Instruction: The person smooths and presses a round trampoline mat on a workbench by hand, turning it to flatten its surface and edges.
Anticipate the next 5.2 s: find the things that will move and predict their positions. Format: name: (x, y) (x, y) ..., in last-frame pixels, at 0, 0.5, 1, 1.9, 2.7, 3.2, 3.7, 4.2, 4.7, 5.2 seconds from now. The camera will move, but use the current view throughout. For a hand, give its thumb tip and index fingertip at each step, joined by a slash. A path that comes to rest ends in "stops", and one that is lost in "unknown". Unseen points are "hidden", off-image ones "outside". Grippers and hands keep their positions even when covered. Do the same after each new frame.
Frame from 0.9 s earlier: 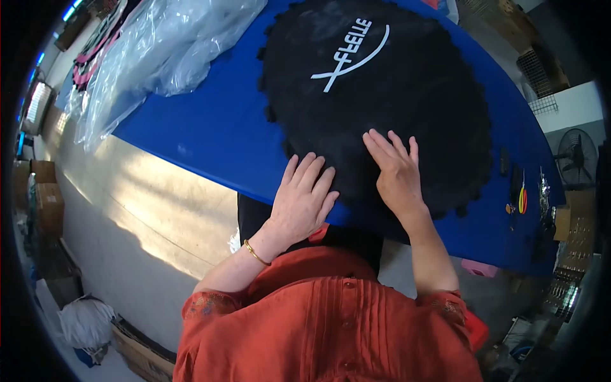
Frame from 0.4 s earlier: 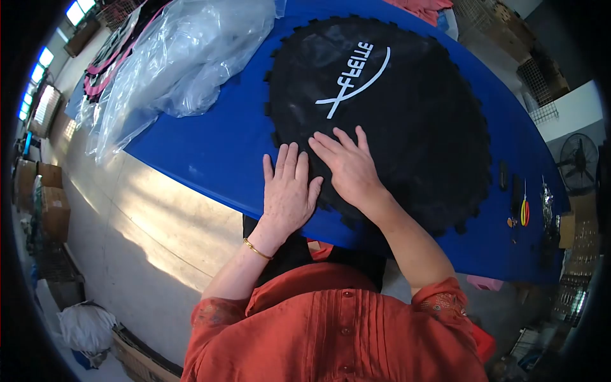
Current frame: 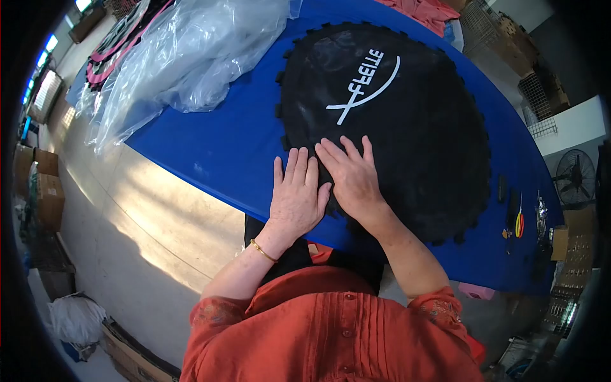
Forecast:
right hand: (333, 168)/(321, 144) (326, 169)/(318, 143) (346, 164)/(330, 136) (368, 138)/(353, 110) (328, 136)/(304, 109) (330, 139)/(307, 114) (335, 161)/(315, 133) (339, 171)/(323, 142) (371, 152)/(363, 120) (418, 169)/(413, 139)

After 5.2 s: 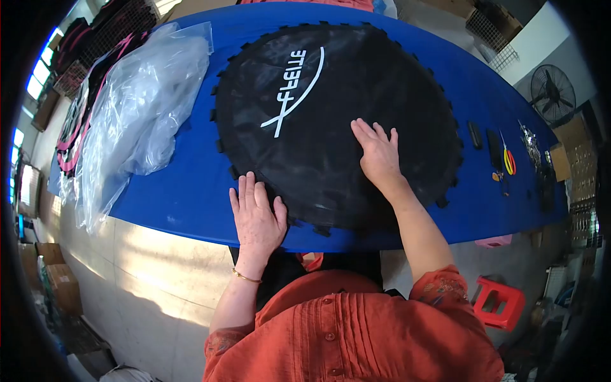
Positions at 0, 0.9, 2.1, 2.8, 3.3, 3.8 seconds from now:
right hand: (372, 149)/(356, 122) (367, 191)/(345, 169) (338, 196)/(313, 173) (344, 208)/(317, 195) (355, 199)/(327, 186) (361, 195)/(330, 181)

